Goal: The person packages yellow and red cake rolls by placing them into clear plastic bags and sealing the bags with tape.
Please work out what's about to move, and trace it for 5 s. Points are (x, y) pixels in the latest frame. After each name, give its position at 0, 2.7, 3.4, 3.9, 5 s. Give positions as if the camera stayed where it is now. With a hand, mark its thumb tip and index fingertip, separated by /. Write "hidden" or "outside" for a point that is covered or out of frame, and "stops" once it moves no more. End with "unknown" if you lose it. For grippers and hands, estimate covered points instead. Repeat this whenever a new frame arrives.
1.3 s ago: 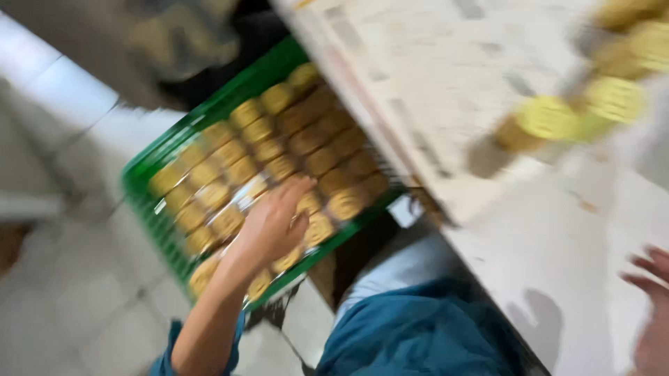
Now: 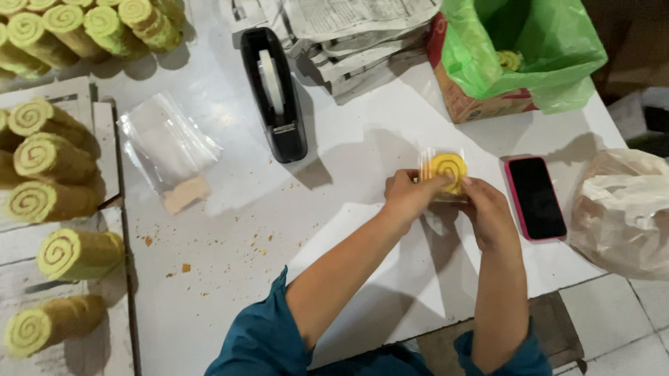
stack of wrapped cake slices: (445, 173) outside outside stops
greenish-yellow cake roll stack: (78, 254) (78, 254) (83, 256) (95, 253) (451, 135)
left hand: (455, 175)/(418, 175) outside outside outside (250, 329)/(256, 317)

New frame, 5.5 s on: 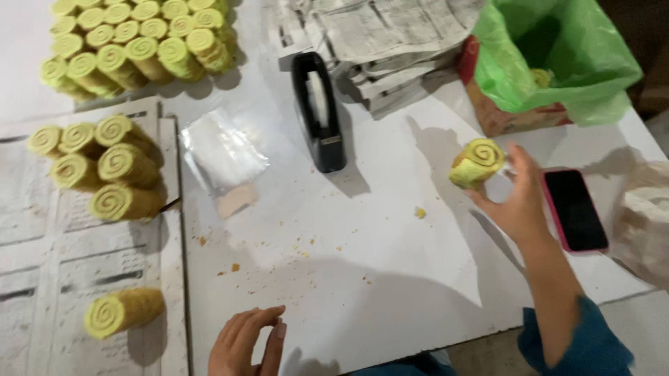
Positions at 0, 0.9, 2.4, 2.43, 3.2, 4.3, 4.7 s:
yellow cake roll stack: (122, 311) (147, 299) (436, 171) (444, 172) stops
yellow cake roll stack: (125, 202) (125, 202) (125, 202) (125, 202) (139, 201) (197, 198) (396, 167)
left hand: (279, 322)/(284, 311) outside (295, 321)/(313, 309) (294, 320)/(312, 307) outside/(187, 368) outside/(178, 363) (241, 353)/(251, 341)
right hand: (469, 194)/(511, 145) (171, 315)/(115, 316) (389, 202)/(423, 167) (375, 206)/(406, 170) (142, 227)/(114, 202) (174, 228)/(178, 186) (371, 189)/(391, 158)

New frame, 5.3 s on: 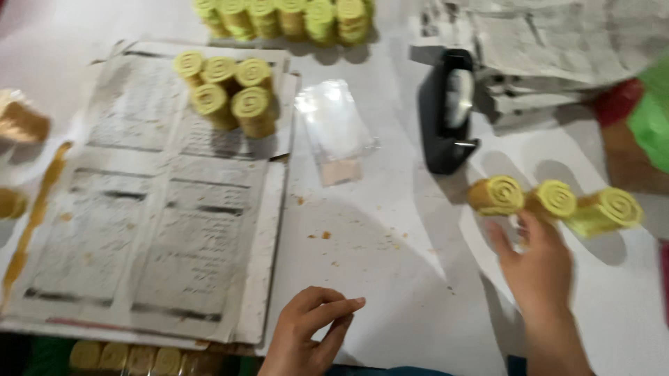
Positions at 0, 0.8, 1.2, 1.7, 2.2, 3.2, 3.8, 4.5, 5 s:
yellow cake roll stack: (254, 111) (252, 113) (253, 112) (248, 113) (382, 154) (445, 192) stops
yellow cake roll stack: (213, 106) (213, 106) (213, 106) (213, 106) (213, 106) (213, 106) (213, 106) (212, 108) (282, 135)
left hand: (349, 316)/(363, 298) (195, 358)/(201, 339) (200, 346)/(208, 326) (199, 351)/(206, 331) (244, 327)/(255, 309) (268, 321)/(276, 304) (201, 353)/(205, 335) (189, 347)/(197, 325) (215, 336)/(224, 316)
right hand: (487, 223)/(512, 205) (248, 138)/(240, 106) (242, 138)/(240, 101) (239, 134)/(243, 97) (365, 181)/(386, 140) (387, 217)/(395, 191) (214, 146)/(208, 100) (209, 129)/(198, 95) (272, 160)/(278, 119)

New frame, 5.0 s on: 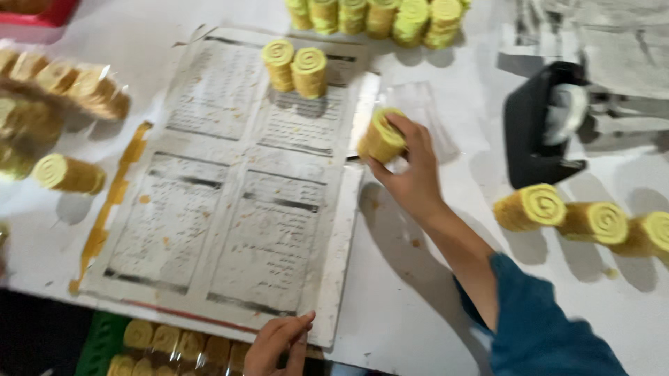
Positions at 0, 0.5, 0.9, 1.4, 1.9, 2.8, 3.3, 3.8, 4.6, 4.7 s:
yellow cake roll stack: (383, 135) (476, 195) (475, 204) stops
clear plastic bag: hidden hidden hidden hidden hidden (424, 129) (418, 131) (453, 178) (537, 288) (509, 288)
left hand: (303, 331)/(313, 312) (360, 329)/(373, 311) (384, 328)/(393, 308) (491, 336)/(496, 273) (501, 328)/(511, 271) (416, 164)/(414, 146) (410, 133)/(412, 128) (499, 214)/(513, 205) (496, 249)/(542, 248) (494, 248)/(542, 248)
right hand: (369, 159)/(386, 118) (463, 215)/(480, 183) (474, 246)/(490, 207) (548, 262)/(468, 263) (627, 291)/(522, 294) outside/(626, 300) outside/(635, 290) (614, 296)/(598, 254) (562, 279)/(555, 264) (558, 279)/(554, 258)

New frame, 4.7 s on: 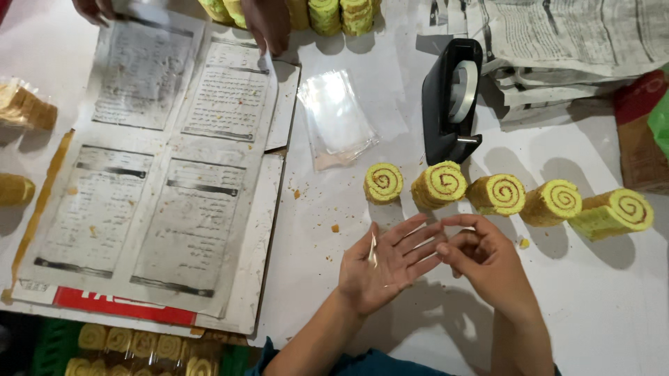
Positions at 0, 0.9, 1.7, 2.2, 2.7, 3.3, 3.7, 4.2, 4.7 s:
yellow spiral cake slice: (384, 180) (381, 174) (410, 194) (379, 182) (389, 184) (398, 194) stops
clear plastic bag: (395, 259) (298, 256) (402, 212) (380, 192) (391, 191) (402, 197) stops
left hand: (376, 221)/(425, 217) (274, 220)/(313, 200) (375, 180)/(417, 164) (351, 171)/(380, 156) (397, 190)/(406, 167) (400, 198)/(391, 165) (402, 199)/(386, 163) (415, 204)/(394, 165) (404, 203)/(387, 162)
right hand: (439, 246)/(440, 226) (387, 199)/(370, 152) (395, 220)/(436, 154) (377, 212)/(396, 167) (400, 190)/(404, 171) (457, 163)/(455, 156) (443, 182)/(454, 202) (414, 194)/(420, 207) (421, 196)/(425, 173)

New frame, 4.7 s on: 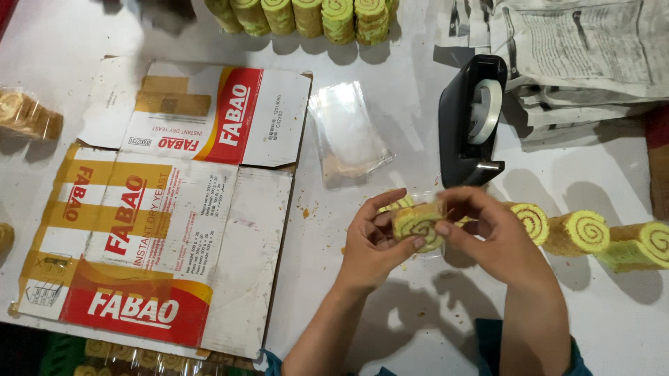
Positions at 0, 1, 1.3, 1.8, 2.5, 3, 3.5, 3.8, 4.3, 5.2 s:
yellow spiral cake slice: (419, 227) (418, 217) (406, 215) (407, 216) (405, 216) (409, 219) (424, 223) (425, 223) (422, 222) (542, 283)
clear plastic bag: (422, 227) (419, 219) (409, 215) (410, 216) (407, 215) (410, 217) (426, 226) (426, 225) (422, 224) (539, 283)
piece of clear tape: hidden hidden hidden hidden (486, 172) (485, 176) (461, 210) (435, 212) hidden hidden
left hand: (423, 241)/(405, 193) (424, 235)/(403, 201) (412, 231)/(391, 197) (411, 228)/(395, 199) (408, 228)/(392, 196) (415, 232)/(394, 195) (424, 237)/(407, 201) (424, 238)/(410, 202) (426, 238)/(412, 203) (427, 241)/(420, 216)
right hand: (439, 231)/(445, 205) (424, 227)/(432, 211) (485, 189)/(492, 176) (483, 157)/(483, 162) (486, 180)/(486, 186) (489, 180)/(492, 186) (473, 232)/(474, 208) (443, 242)/(438, 194) (433, 227)/(437, 178) (563, 290)/(568, 271)

